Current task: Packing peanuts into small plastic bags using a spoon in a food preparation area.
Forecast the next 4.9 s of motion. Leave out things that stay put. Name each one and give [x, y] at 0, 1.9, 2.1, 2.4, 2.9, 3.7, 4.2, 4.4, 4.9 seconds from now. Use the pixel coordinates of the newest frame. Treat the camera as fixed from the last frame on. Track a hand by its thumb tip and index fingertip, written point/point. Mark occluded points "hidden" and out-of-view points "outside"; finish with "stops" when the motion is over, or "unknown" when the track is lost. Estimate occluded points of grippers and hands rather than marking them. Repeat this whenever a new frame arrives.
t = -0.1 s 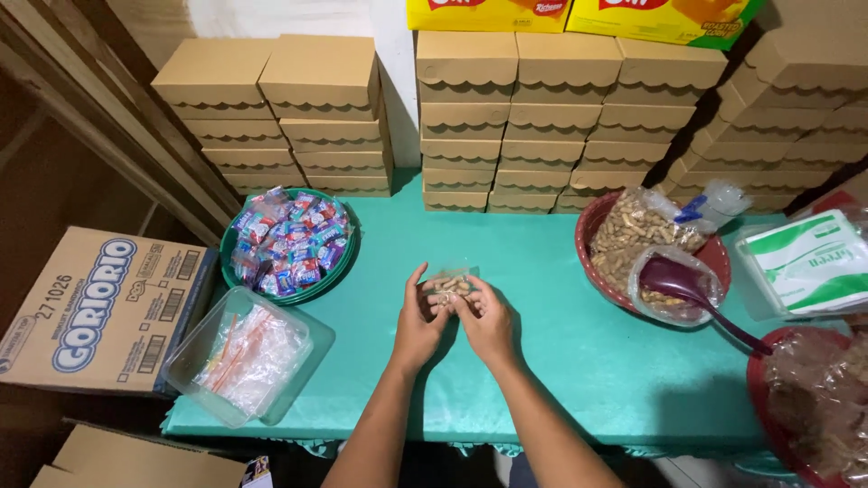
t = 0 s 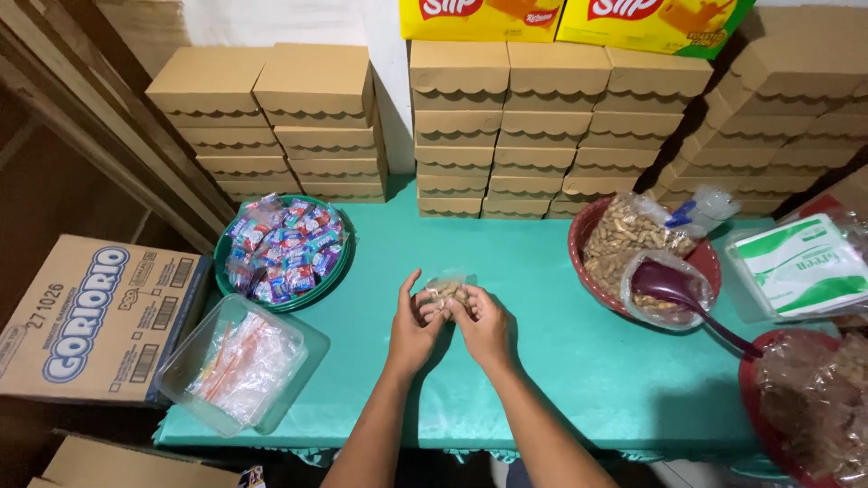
small plastic bag filled with peanuts: [445, 296] outside outside outside hidden hidden hidden hidden hidden
right hand: [454, 302]/[463, 288] outside [857, 377]/outside [860, 380]/outside [761, 326]/[774, 313] [502, 329]/[502, 314] [418, 325]/[415, 304] [291, 352]/[285, 335] [212, 373]/[218, 337]

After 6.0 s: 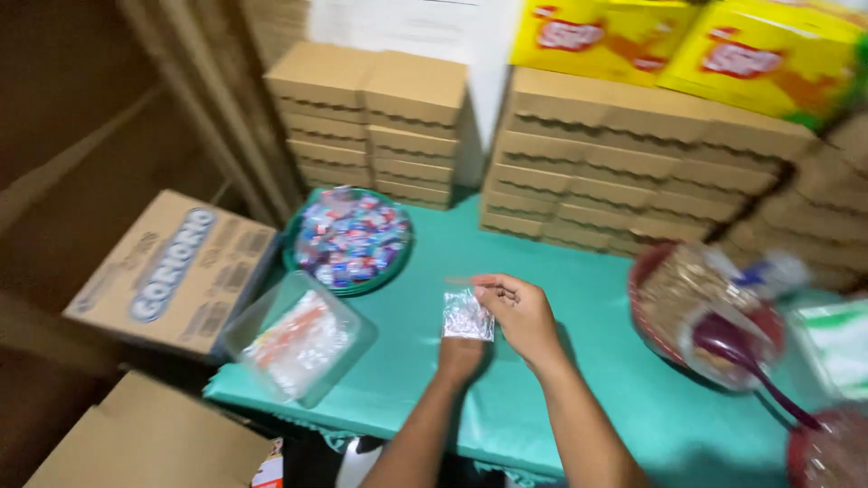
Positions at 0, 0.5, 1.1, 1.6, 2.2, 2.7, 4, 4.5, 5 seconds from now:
small empty clear zip bag: [468, 310] [529, 346] [529, 349] [527, 337] [526, 339] [524, 348] [524, 343] stops
left hand: [483, 323]/[487, 325] [511, 322]/[516, 327] [512, 321]/[515, 330] [521, 327]/[521, 336] [523, 330]/[515, 309] [509, 326]/[512, 338] [518, 339]/[520, 336] [529, 345]/[525, 347] [521, 342]/[520, 342]
right hand: [477, 294]/[473, 282] [539, 335]/[536, 320] [541, 334]/[545, 321] [528, 338]/[530, 328] [547, 332]/[529, 329] [548, 325]/[534, 337] [531, 333]/[536, 339] [538, 333]/[533, 331] [536, 334]/[531, 332]

